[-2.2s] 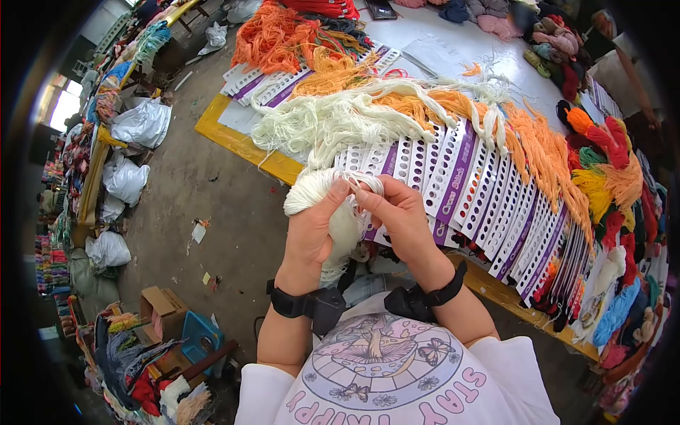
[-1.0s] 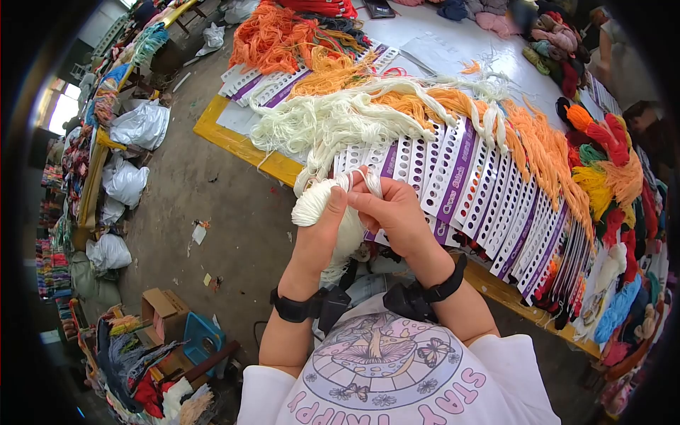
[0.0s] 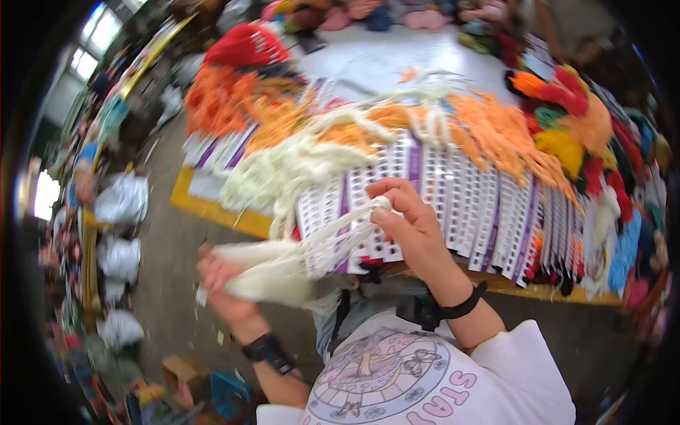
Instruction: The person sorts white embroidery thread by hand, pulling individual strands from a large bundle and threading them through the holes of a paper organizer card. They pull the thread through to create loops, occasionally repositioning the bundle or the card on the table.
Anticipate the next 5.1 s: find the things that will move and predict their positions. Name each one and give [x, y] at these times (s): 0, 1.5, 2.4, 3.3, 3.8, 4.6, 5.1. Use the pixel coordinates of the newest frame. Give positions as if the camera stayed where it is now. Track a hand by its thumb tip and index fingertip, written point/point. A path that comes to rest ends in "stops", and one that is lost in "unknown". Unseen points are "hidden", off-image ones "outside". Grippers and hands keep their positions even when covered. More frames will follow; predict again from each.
large white thread bundle: [260, 271] [429, 153] [427, 151] [426, 129] [450, 146] [429, 144] [421, 144]
small bunch of white thread strands: [345, 225] [528, 188] [522, 188] [514, 184] [517, 181] [464, 151] [457, 150]
left hand: [203, 263]/[201, 252] [470, 161]/[464, 163] [465, 160]/[464, 161] [455, 135]/[461, 140] [480, 167]/[476, 161] [456, 156]/[457, 145] [441, 153]/[443, 144]
right hand: [383, 218]/[377, 207] [490, 159]/[487, 159] [481, 158]/[477, 164] [483, 158]/[478, 161] [483, 156]/[480, 145] [467, 162]/[467, 157] [465, 163]/[471, 147]

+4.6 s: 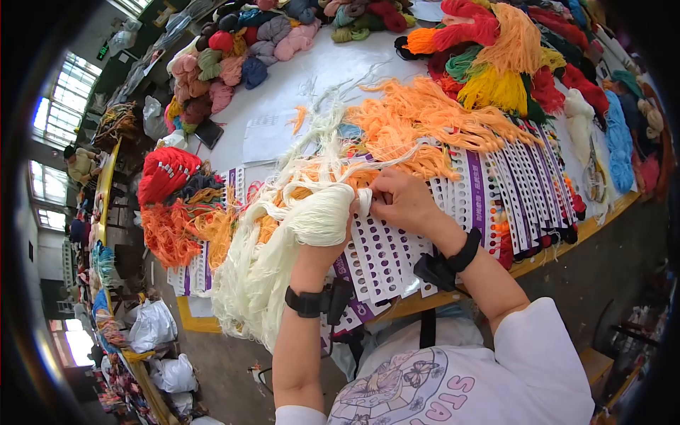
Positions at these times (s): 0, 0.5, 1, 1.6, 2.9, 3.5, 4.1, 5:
large white thread bundle: [322, 215] [320, 214] [199, 343] [295, 373] [262, 376] [272, 375] [287, 399] [281, 401]
small bunch of white thread strands: [385, 167] [378, 169] [290, 192] stops
left hand: [356, 207]/[352, 194] [343, 209]/[342, 197] [160, 362]/[149, 356] [269, 366]/[272, 352] [260, 364]/[264, 352] [284, 374]/[276, 359] [283, 407]/[289, 369] [270, 394]/[275, 377]
right hand: [374, 203]/[373, 194] [371, 206]/[371, 183] [362, 248]/[355, 224] [293, 369]/[290, 363] [271, 353]/[271, 353] [304, 395]/[284, 367] [307, 409]/[303, 391] unknown

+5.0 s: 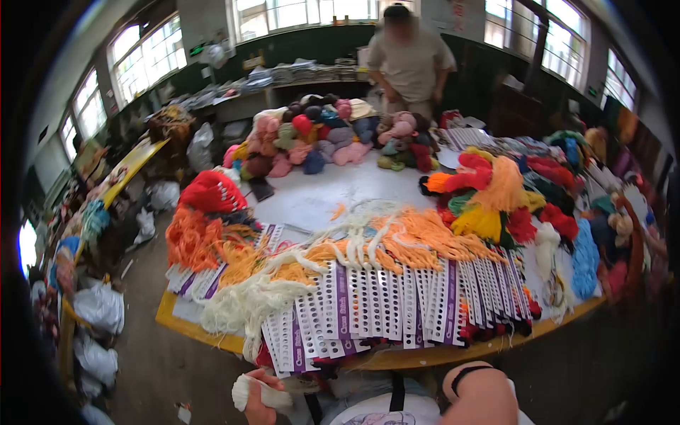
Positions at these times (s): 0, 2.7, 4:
large white thread bundle: [255, 393] hidden [305, 416]
left hand: [251, 380]/[259, 371] [290, 406]/[298, 397] [304, 395]/[308, 386]
right hand: outside [428, 336]/[427, 328] [434, 371]/[429, 362]

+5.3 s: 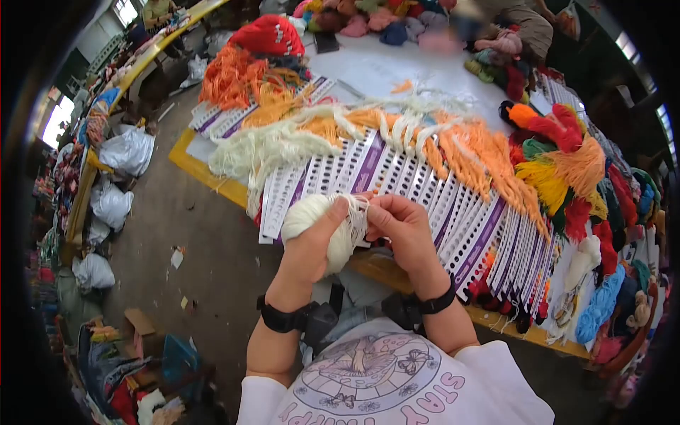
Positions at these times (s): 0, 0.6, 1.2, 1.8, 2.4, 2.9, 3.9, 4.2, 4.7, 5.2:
large white thread bundle: [313, 218] [315, 212] [319, 204] [310, 206] [305, 209] [312, 215] [305, 216] stops
left hand: [344, 199]/[367, 197] [351, 191]/[367, 192] [355, 189]/[368, 190] [338, 186]/[355, 187] [328, 185]/[347, 193] [334, 190]/[360, 194] [331, 194]/[348, 191] [337, 198]/[352, 193] [333, 195]/[349, 193] [329, 196]/[344, 193]
right hand: [372, 209]/[364, 212] [378, 198]/[370, 204] [377, 194]/[369, 201] [366, 194]/[358, 201] [363, 197]/[357, 205] [354, 208]/[348, 206] [353, 209]/[345, 207] [351, 212]/[347, 213] [350, 210]/[346, 212] [344, 210]/[344, 214]

